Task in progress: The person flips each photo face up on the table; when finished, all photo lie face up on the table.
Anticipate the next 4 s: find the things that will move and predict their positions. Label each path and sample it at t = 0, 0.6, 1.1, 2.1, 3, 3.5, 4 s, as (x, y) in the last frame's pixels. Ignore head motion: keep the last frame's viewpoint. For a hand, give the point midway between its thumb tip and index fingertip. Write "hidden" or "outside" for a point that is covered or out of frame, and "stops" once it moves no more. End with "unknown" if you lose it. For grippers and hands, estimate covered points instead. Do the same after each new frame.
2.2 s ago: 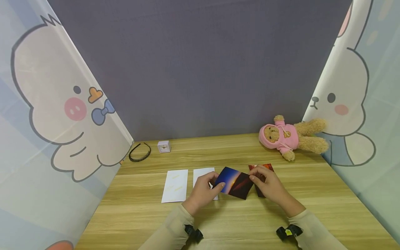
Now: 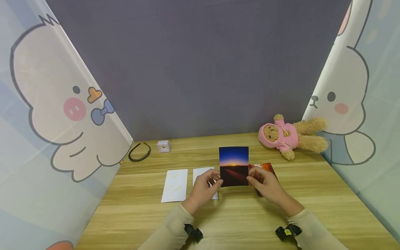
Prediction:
sunset photo: (234, 167) (234, 166) (233, 167) (233, 172) (234, 179) stops
left hand: (223, 182) (222, 178) (222, 178) (223, 182) (224, 188) (225, 190) (225, 192)
right hand: (249, 181) (249, 176) (248, 175) (247, 178) (247, 186) (247, 188) (248, 190)

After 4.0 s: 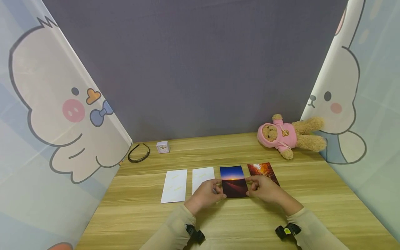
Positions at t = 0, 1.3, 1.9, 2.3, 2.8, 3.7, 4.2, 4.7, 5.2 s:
left hand: (225, 192) (225, 194) (225, 196) (224, 193) (221, 188) (202, 187) (198, 191) (196, 194) (196, 196)
right hand: (247, 190) (248, 191) (248, 191) (247, 189) (244, 186) (226, 187) (216, 189) (211, 194) (211, 196)

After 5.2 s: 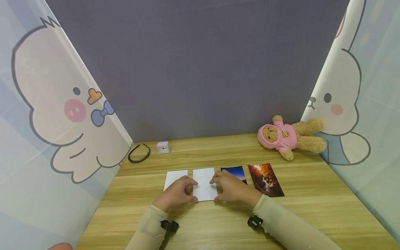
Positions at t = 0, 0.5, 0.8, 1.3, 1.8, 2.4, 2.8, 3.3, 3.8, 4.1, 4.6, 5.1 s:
left hand: (196, 197) (197, 198) (197, 199) (198, 199) (198, 201) (199, 200) (199, 200) (199, 199) (198, 194) (196, 190) (194, 186) (194, 184)
right hand: (212, 197) (212, 199) (212, 200) (213, 201) (213, 201) (212, 201) (212, 201) (213, 200) (212, 199) (212, 196) (213, 190) (214, 188)

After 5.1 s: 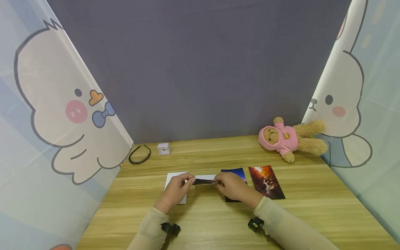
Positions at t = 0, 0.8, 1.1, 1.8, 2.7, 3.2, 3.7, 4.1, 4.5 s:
right hand: (214, 190) (214, 183) (214, 180) (214, 176) stops

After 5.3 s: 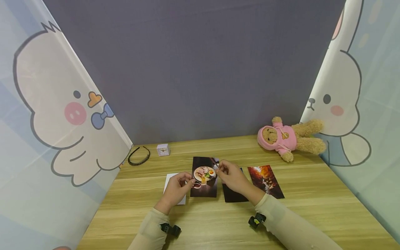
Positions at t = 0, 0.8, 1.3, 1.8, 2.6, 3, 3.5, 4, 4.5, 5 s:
ramen bowl photo: (205, 177) (204, 180) (204, 183) (206, 186) (205, 182) (204, 177) (204, 178) (205, 181) stops

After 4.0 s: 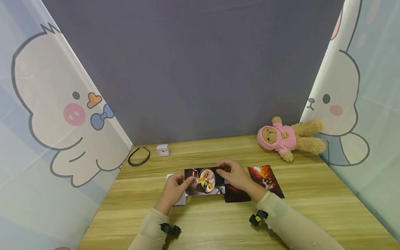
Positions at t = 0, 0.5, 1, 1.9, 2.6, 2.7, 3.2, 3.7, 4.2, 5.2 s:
ramen bowl photo: (205, 181) (205, 182) (205, 183) (203, 174) (202, 165) (202, 165) (204, 165) (207, 169) (208, 176) (207, 183)
left hand: (191, 183) (189, 185) (190, 184) (187, 180) (191, 180) (191, 181) (192, 177) (196, 181) (196, 186) (196, 193)
right hand: (215, 172) (214, 174) (214, 175) (217, 173) (216, 176) (216, 176) (217, 179) (217, 181) (218, 183) (218, 191)

